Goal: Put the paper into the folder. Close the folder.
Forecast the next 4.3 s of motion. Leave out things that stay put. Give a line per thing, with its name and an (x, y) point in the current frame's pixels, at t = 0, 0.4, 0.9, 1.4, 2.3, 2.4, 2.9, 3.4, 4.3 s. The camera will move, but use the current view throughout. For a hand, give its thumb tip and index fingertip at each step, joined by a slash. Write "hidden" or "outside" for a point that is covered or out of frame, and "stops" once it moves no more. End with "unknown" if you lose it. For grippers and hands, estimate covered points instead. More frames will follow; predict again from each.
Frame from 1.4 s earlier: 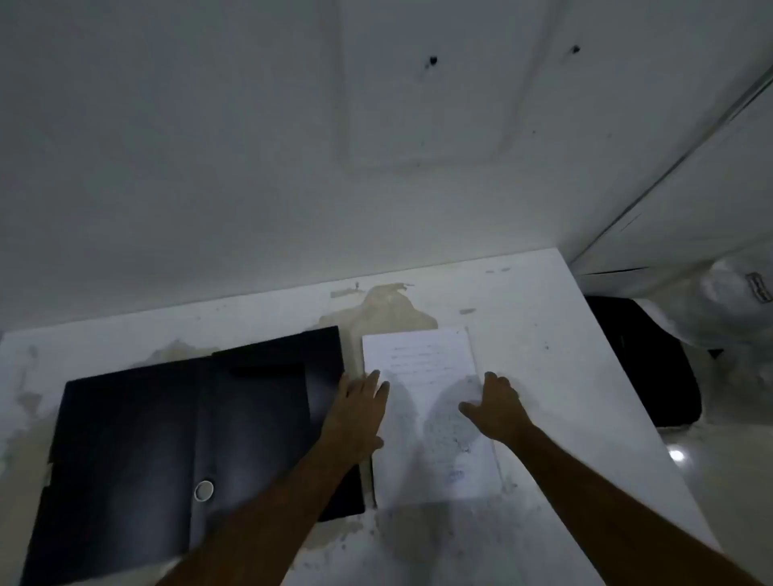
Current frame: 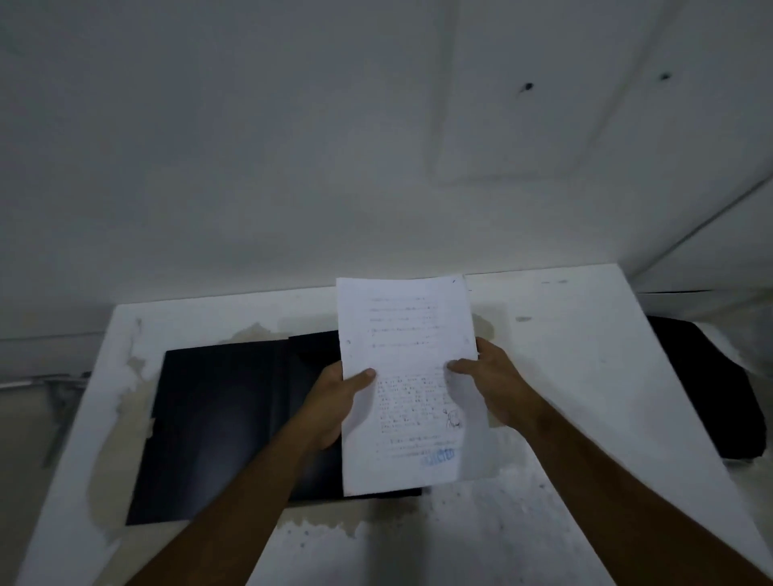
white handwritten paper: (411, 384) (236, 416) (215, 417) (271, 413) (344, 408) (342, 409) (338, 407) (338, 407) hidden
black folder: (280, 413) (280, 413) (280, 413) (280, 413) (280, 413) (280, 413) (280, 413) (251, 415) (335, 403)
left hand: (373, 371)/(379, 359) (196, 410)/(206, 396) (189, 399)/(199, 389) (241, 408)/(248, 401) (329, 398)/(321, 398) (327, 400)/(311, 401) (212, 448)/(142, 441) (161, 425)/(148, 443) (414, 414)/(395, 391)
right hand: (448, 359)/(446, 343) (364, 412)/(395, 366) (368, 412)/(396, 367) (367, 412)/(394, 368) (370, 409)/(397, 366) (369, 409)/(397, 366) (370, 412)/(396, 368) (370, 414)/(396, 369) (416, 395)/(413, 384)

